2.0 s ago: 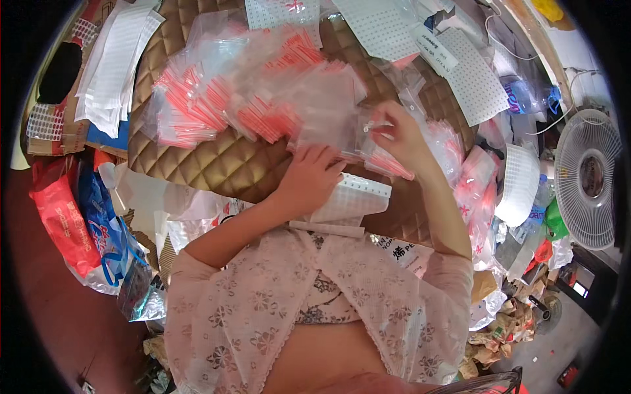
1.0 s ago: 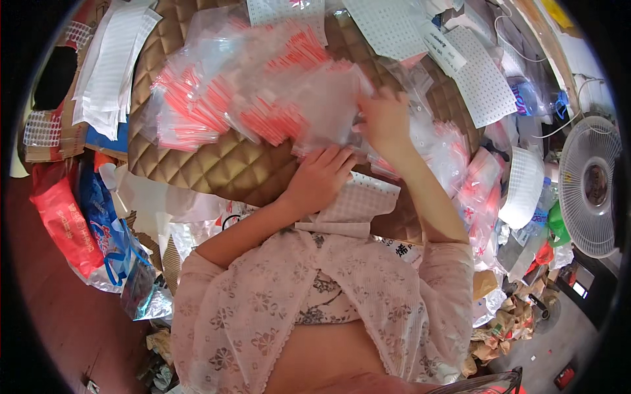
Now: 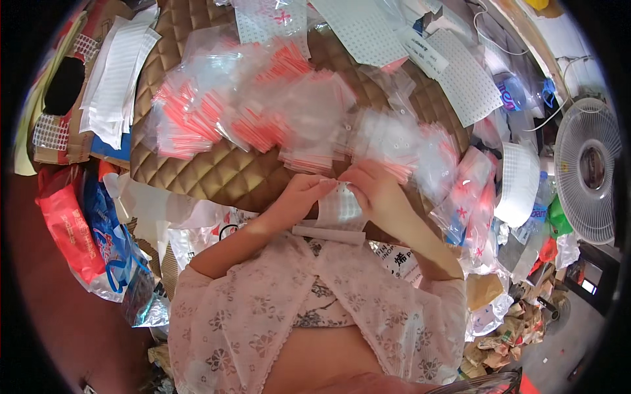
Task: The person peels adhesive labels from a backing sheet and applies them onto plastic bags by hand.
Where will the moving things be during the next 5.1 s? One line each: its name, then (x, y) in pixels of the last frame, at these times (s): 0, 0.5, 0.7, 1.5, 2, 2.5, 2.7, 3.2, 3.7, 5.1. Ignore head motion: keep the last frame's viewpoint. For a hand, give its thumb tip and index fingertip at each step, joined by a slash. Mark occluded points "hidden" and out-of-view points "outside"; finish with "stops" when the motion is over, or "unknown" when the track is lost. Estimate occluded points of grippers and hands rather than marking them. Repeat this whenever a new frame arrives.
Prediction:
white label backing sheet: (338, 208) (324, 210) (322, 207) (344, 204) (345, 205) (346, 205) (345, 204) (343, 211) (335, 210) (352, 204)
left hand: (333, 182)/(338, 194) (316, 185)/(325, 193) (312, 183)/(323, 189) (323, 181)/(334, 162) (324, 181)/(335, 164) (331, 178)/(334, 165) (331, 183)/(333, 177) (334, 180)/(346, 191) (322, 181)/(326, 201) (325, 183)/(335, 169)
right hand: (351, 188)/(347, 180) (343, 207)/(328, 182) (344, 206)/(328, 182) (360, 119)/(357, 105) (356, 132)/(355, 118) (348, 139)/(347, 126) (354, 145)/(358, 129) (343, 187)/(341, 177) (339, 192)/(333, 180) (335, 143)/(340, 130)

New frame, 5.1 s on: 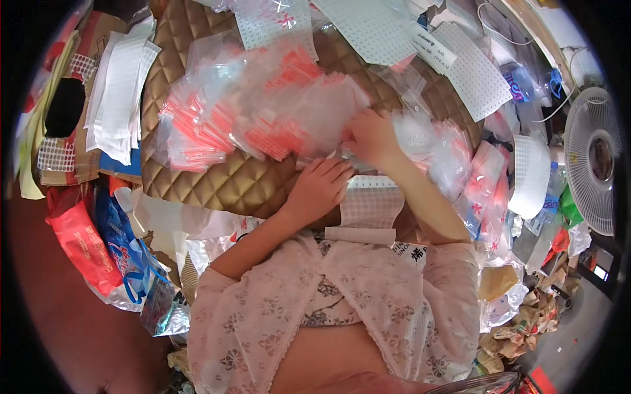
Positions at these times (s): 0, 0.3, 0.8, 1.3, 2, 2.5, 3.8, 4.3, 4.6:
white label backing sheet: (369, 206) (357, 200) (362, 205) (368, 212) (380, 216) (397, 223) (342, 208) (348, 210) (355, 208)
left hand: (341, 186)/(350, 172) (326, 182)/(328, 174) (358, 180)/(361, 169) (364, 188)/(364, 184) (384, 187)/(385, 183) (405, 191)/(403, 187) (321, 178)/(332, 179) (329, 192)/(333, 178) (339, 192)/(345, 172)
right hand: (348, 145)/(352, 132) (360, 172)/(363, 154) (384, 195)/(371, 174) (389, 193)/(393, 185) (412, 197)/(414, 192) (426, 206)/(432, 196) (371, 195)/(358, 182) (363, 156)/(361, 139) (358, 135)/(357, 119)

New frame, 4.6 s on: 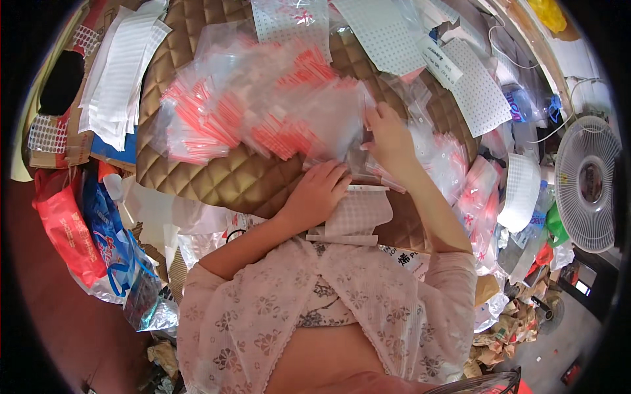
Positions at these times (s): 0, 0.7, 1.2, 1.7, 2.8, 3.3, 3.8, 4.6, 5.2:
white label backing sheet: (355, 213) (351, 208) (350, 209) (358, 206) (357, 209) (356, 207) (355, 211) (349, 210) (343, 220)
left hand: (341, 195)/(348, 176) (332, 190)/(340, 172) (331, 189)/(340, 172) (352, 184)/(352, 176) (352, 178)/(350, 177) (355, 171)/(359, 173) (359, 175)/(353, 178) (338, 175)/(346, 182) (349, 193)/(350, 195)
right hand: (364, 140)/(365, 125) (362, 132)/(365, 114) (367, 137)/(373, 131) (386, 169)/(383, 156) (370, 186)/(373, 172) (374, 182)/(377, 171) (372, 180)/(374, 169) (363, 198)/(359, 180) (355, 214)/(356, 196)

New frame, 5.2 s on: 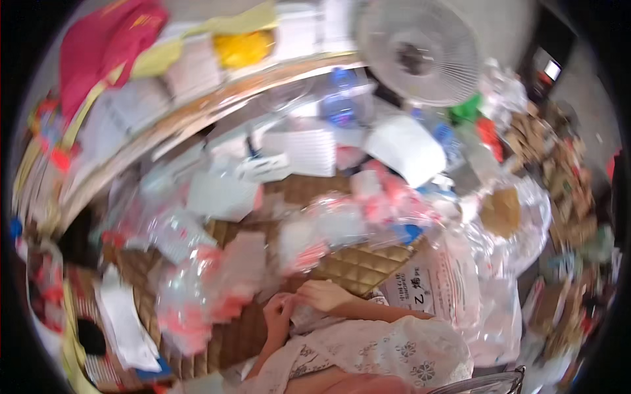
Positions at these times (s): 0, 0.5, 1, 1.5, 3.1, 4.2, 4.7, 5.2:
white label backing sheet: (308, 315) (334, 302) (332, 302) (315, 309) (303, 301) (313, 302) (315, 299) (303, 301)
clear plastic bag with red strip: hidden hidden hidden hidden hidden hidden (282, 250) (294, 252)
left hand: (292, 298)/(298, 298) (321, 282)/(330, 282) (320, 280)/(329, 280) (300, 287)/(310, 287) (283, 288)/(282, 276) (298, 299)/(297, 285) (303, 290)/(302, 279) (283, 287)/(281, 276)
right hand: (310, 305)/(299, 296) (345, 299)/(339, 288) (342, 298)/(337, 288) (324, 309)/(321, 303) (268, 243)/(262, 235) (290, 241)/(278, 232) (299, 249)/(284, 236) (302, 246)/(286, 236)

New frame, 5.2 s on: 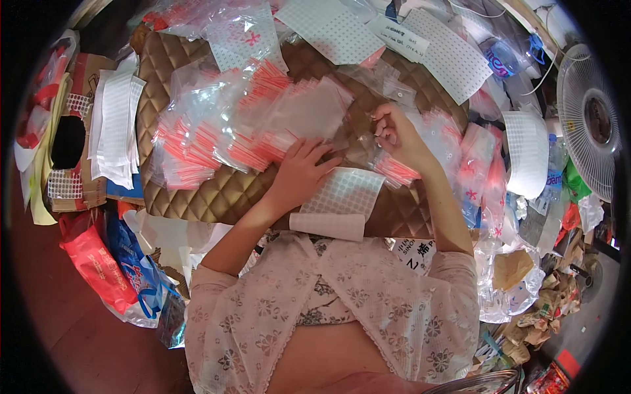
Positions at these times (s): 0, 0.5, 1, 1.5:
white label backing sheet: (341, 201) (347, 206) (357, 216) (349, 204)
clear plastic bag with red strip: (369, 143) (359, 139) (351, 139) hidden
left hand: (330, 171)/(338, 158) (335, 184)/(346, 171) (348, 198)/(358, 187) (336, 180)/(343, 166)
right hand: (380, 143)/(375, 121) (373, 138)/(370, 113) (364, 145)/(365, 128) (370, 132)/(373, 114)

